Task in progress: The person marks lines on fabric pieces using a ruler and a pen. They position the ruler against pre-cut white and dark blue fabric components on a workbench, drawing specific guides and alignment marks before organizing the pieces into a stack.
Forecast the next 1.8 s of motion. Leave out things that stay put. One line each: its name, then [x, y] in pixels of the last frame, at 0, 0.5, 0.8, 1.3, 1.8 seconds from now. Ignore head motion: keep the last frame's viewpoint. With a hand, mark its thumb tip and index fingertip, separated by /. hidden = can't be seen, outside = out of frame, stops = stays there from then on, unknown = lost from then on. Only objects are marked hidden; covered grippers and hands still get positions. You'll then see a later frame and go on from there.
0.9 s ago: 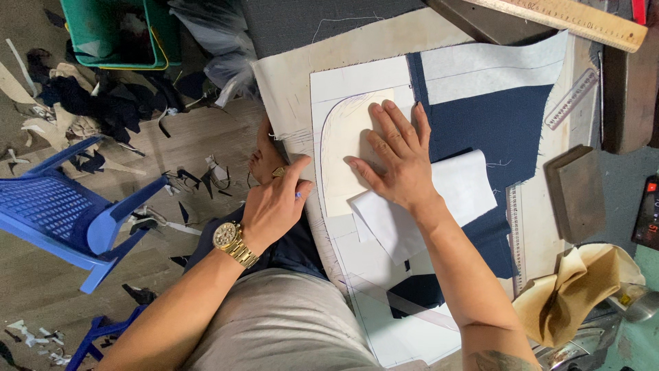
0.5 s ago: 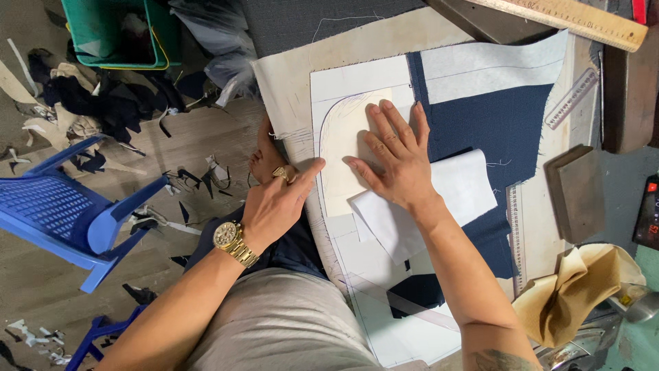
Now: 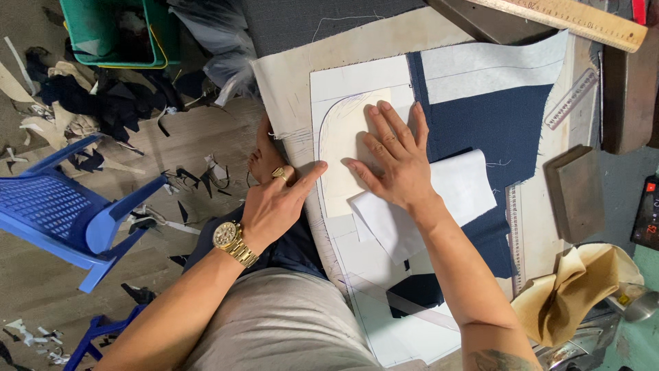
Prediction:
left hand: [302, 188]/[321, 159] [305, 187]/[323, 164] [306, 187]/[323, 165] [312, 185]/[310, 152] [312, 184]/[309, 153]

